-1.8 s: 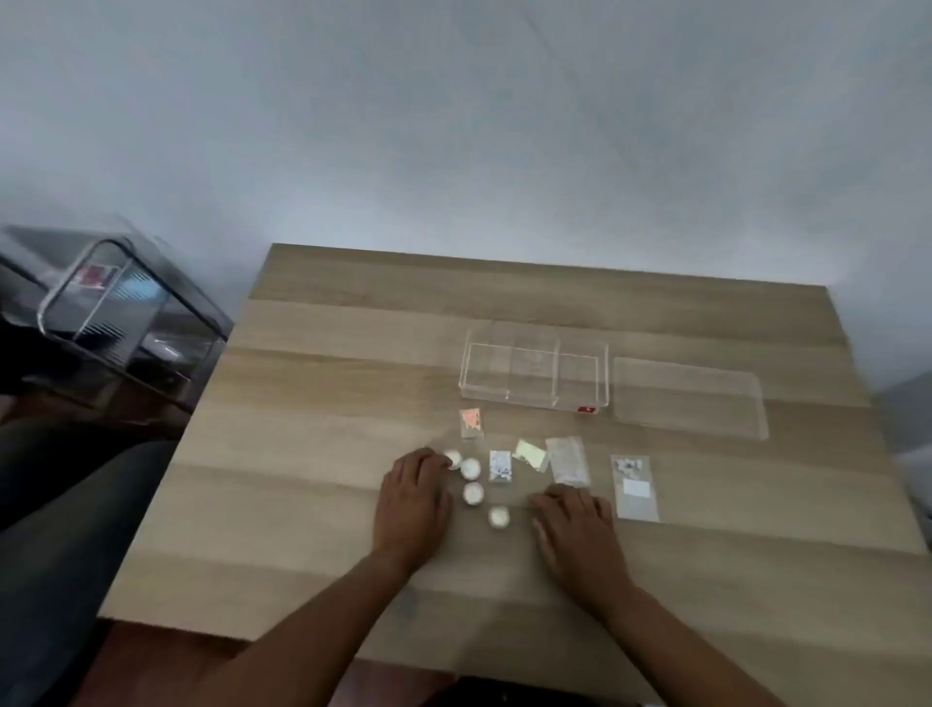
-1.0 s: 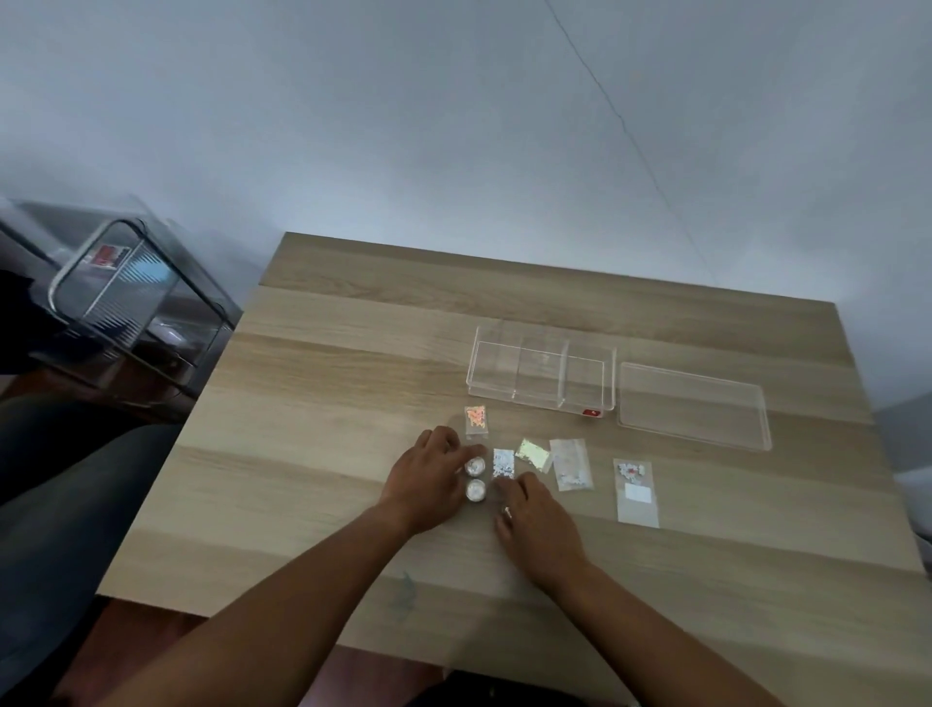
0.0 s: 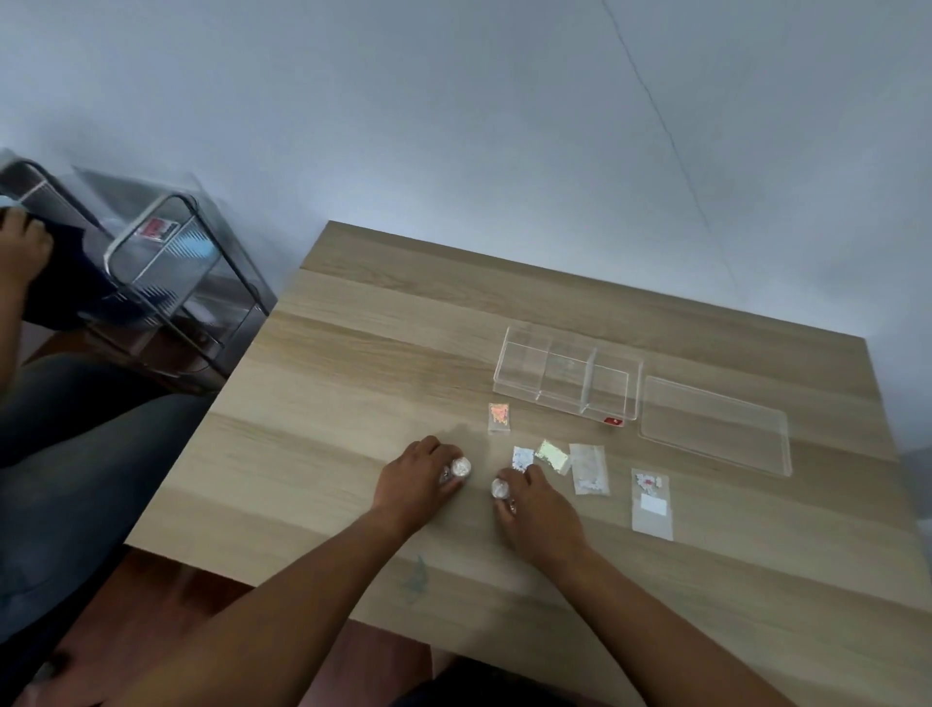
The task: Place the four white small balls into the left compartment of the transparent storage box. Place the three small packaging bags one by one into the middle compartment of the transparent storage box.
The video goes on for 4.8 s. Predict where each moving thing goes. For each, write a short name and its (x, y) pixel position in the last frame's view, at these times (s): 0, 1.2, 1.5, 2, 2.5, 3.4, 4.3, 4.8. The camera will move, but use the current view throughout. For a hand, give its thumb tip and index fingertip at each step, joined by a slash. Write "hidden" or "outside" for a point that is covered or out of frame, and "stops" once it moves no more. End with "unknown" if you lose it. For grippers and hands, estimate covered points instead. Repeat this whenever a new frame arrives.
small white ball: (460, 466) (537, 356) (538, 354) hidden hidden (536, 357) stops
small white ball: (499, 488) (601, 482) (594, 462) (540, 356) (512, 369) (505, 381) stops
small white ball: (511, 506) (604, 504) (600, 484) hidden hidden (529, 385) stops
small bag of orange pieces: (499, 417) (499, 417) (499, 417) (499, 417) (499, 417) (499, 417) (500, 430) (532, 463)
small bag of pale yellow pieces: (553, 456) (553, 456) (553, 456) (553, 456) (553, 456) (553, 456) (549, 451) (582, 442)
left hand: (464, 472)/(460, 455) (537, 355)/(539, 340) (533, 354)/(538, 339) (479, 365)/(487, 354) (446, 435)/(443, 400) (473, 419)/(471, 401) (496, 432)/(495, 427) (529, 468)/(526, 441)
right hand: (496, 493)/(499, 476) (589, 490)/(598, 463) (583, 473)/(593, 444) (537, 366)/(536, 344) (513, 372)/(504, 356) (544, 398)/(542, 402) (553, 457)/(559, 445) (597, 448)/(587, 456)

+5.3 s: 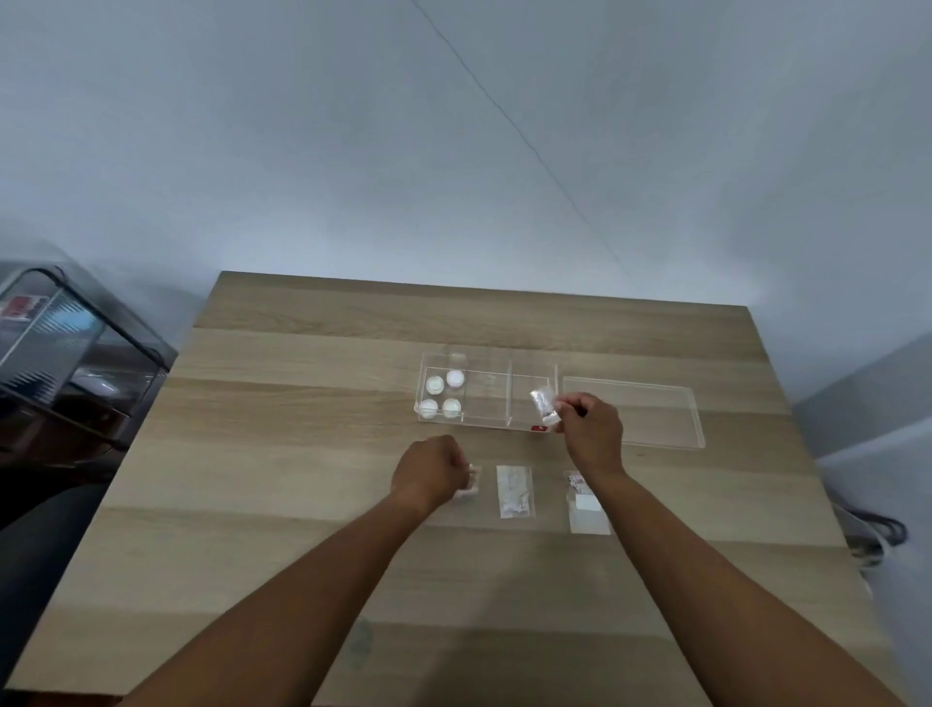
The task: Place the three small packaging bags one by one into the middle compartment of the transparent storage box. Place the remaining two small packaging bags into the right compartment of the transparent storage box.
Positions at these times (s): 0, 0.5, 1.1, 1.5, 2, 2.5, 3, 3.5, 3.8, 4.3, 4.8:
small bag of orange pieces: (470, 475) (492, 382) (494, 401) (494, 401) hidden hidden hidden hidden hidden hidden hidden
small bag of blue-white pieces: (466, 488) (489, 396) (479, 408) stops
small bag of pale yellow pieces: (545, 407) (542, 386) (523, 387) (484, 385) (492, 394) stops
clear bag of whitish pieces: (514, 491) (514, 491) (514, 491) (514, 491) (514, 491) (514, 491) (514, 491) (520, 490) (526, 497) (529, 479) (536, 386)
left hand: (463, 469)/(463, 473) (492, 380)/(491, 375) (462, 363)/(469, 351) (411, 386)/(416, 373) (409, 386)/(416, 373) (412, 386)/(416, 374) (424, 381)/(416, 365) (521, 485)/(492, 460) (521, 494)/(499, 469) (516, 480)/(516, 464) (534, 385)/(533, 373)
right hand: (560, 405)/(554, 404) (557, 387)/(551, 384) (538, 384)/(532, 383) (500, 379)/(494, 379) (510, 379)/(502, 379) (561, 398)/(562, 384) (565, 400)/(565, 388) (582, 481)/(596, 484) (581, 503)/(613, 496) (593, 495)/(601, 488) (601, 496)/(604, 490)

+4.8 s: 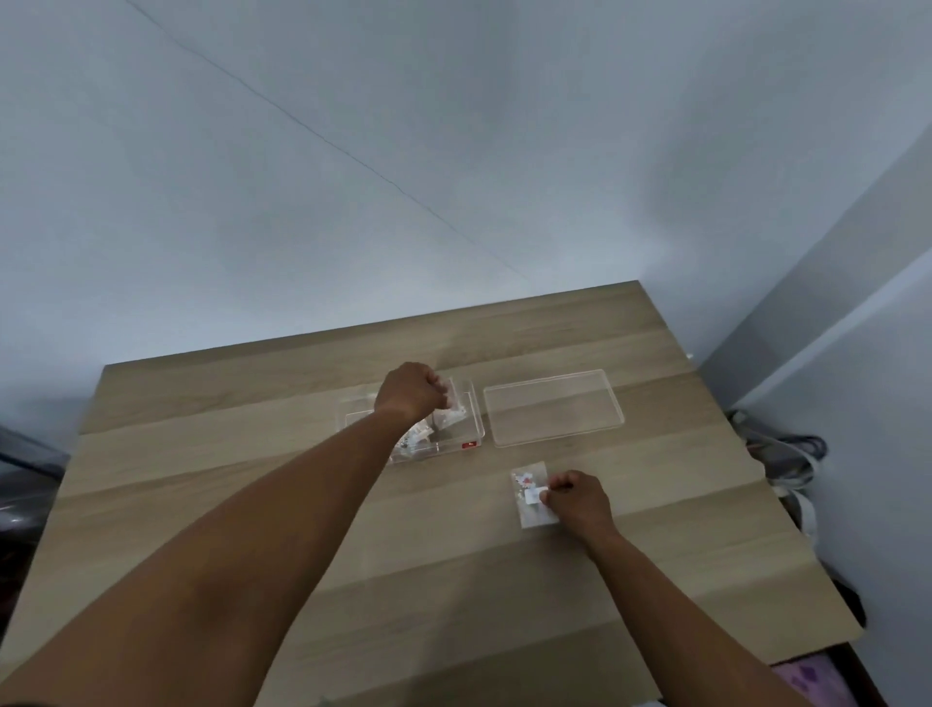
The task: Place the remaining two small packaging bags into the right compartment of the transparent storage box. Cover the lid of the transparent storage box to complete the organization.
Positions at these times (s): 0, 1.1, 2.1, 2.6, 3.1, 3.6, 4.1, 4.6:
clear bag with white label: (533, 494) (458, 400) (452, 418) stops
transparent box lid: (553, 408) (553, 408) (553, 408) (553, 408) (553, 408) (552, 404) (569, 380) (445, 388)
left hand: (449, 407)/(445, 395) (341, 414)/(334, 390) (321, 442)/(330, 420) (326, 440)/(327, 419) (494, 396)/(501, 374) (556, 432)/(507, 390) (527, 393)/(501, 356) (364, 406)/(373, 371)
right hand: (539, 497)/(543, 490) (474, 400)/(473, 390) (471, 420)/(468, 387) (492, 402)/(483, 386) (623, 407)/(615, 405) (597, 433)/(614, 406) (621, 395)/(638, 380) (518, 404)/(514, 396)

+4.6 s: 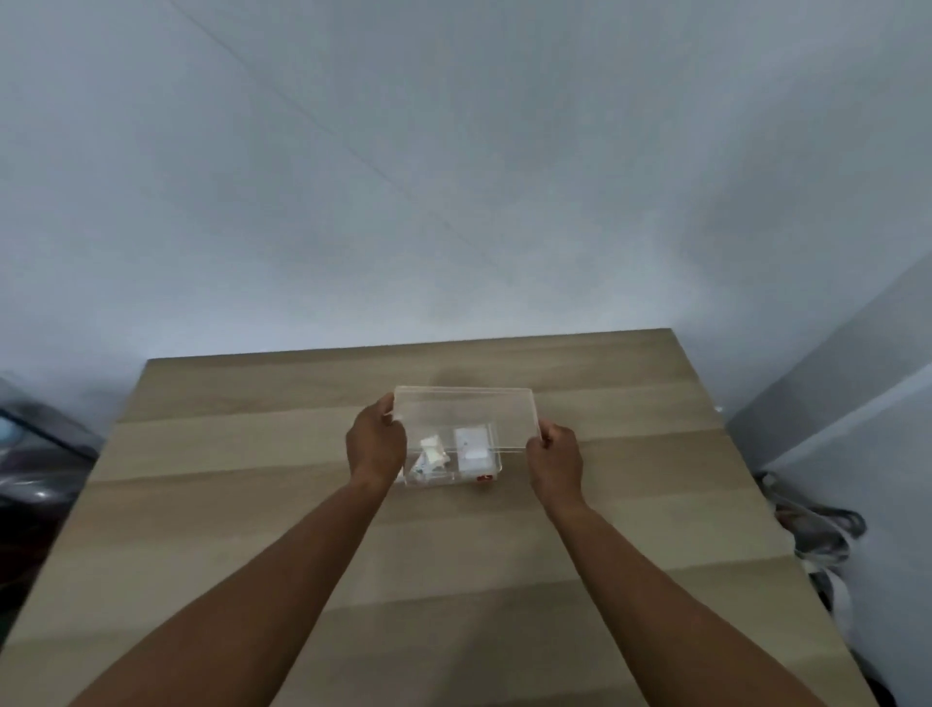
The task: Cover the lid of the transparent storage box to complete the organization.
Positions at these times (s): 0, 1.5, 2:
transparent box lid: (466, 418) (426, 443) (425, 445)
left hand: (385, 427)/(397, 394) (344, 470)/(351, 432) (347, 474)/(354, 432)
right hand: (537, 443)/(534, 434) (499, 466)/(496, 442) (497, 466)/(500, 440)

